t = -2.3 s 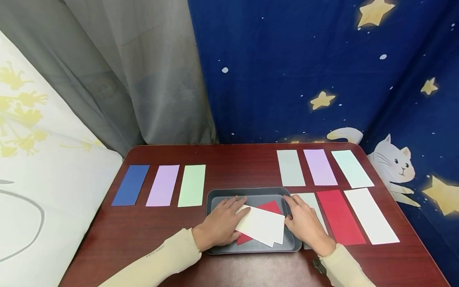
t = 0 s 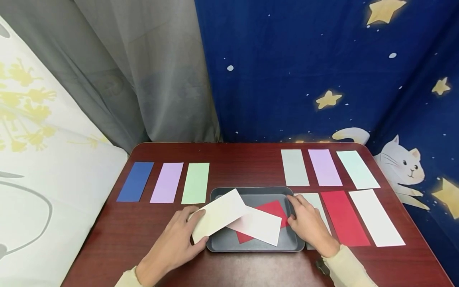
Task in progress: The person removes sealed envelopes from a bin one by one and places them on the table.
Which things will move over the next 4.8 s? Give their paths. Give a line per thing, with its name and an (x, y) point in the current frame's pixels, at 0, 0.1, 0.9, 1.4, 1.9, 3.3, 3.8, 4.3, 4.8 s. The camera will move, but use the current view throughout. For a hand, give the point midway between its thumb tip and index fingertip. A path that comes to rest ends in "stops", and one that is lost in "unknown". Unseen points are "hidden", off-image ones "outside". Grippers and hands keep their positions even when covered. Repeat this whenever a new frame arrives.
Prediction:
pale yellow envelope: (219, 215) (214, 215) (186, 229) (187, 239) stops
pale pink envelope: (254, 223) (254, 223) (254, 223) (254, 223) (254, 223) (254, 223) (253, 223) (254, 223) (251, 213)
left hand: (200, 225) (197, 226) (182, 240) (185, 251) (185, 255) (239, 222) (243, 224) (243, 223) (242, 219)

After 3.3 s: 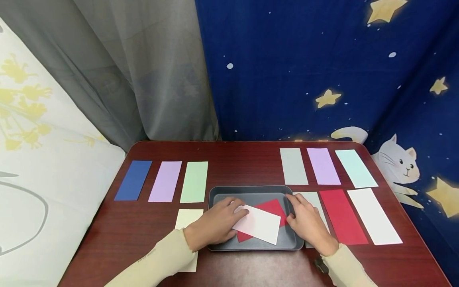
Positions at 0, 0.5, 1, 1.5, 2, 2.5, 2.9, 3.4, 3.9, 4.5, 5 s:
pale pink envelope: (252, 222) (253, 222) (253, 221) (250, 212) (239, 210) (219, 211) (194, 219) (165, 224) (149, 234) stops
left hand: (238, 221) (242, 223) (242, 222) (241, 218) (229, 217) (209, 218) (188, 226) (162, 231) (147, 237) (150, 236) (180, 217)

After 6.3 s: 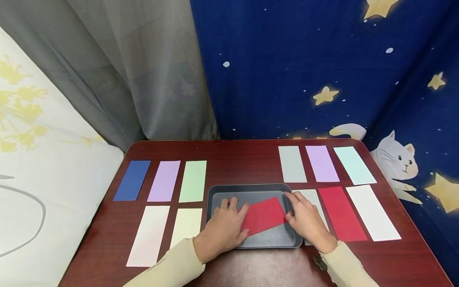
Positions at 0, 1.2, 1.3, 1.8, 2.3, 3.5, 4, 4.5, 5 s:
red envelope: (259, 218) (259, 217) (259, 217) (258, 214) (251, 211) (183, 214) (158, 217) (136, 223) (122, 229)
left hand: (242, 218) (244, 227) (244, 227) (242, 223) (233, 220) (170, 224) (144, 229) (123, 236) (110, 241)

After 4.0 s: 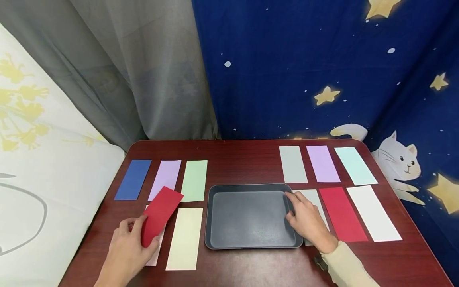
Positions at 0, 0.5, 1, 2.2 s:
red envelope: (158, 216) (137, 222) (123, 228) (121, 229)
left hand: (144, 228) (124, 235) (111, 240) (108, 244)

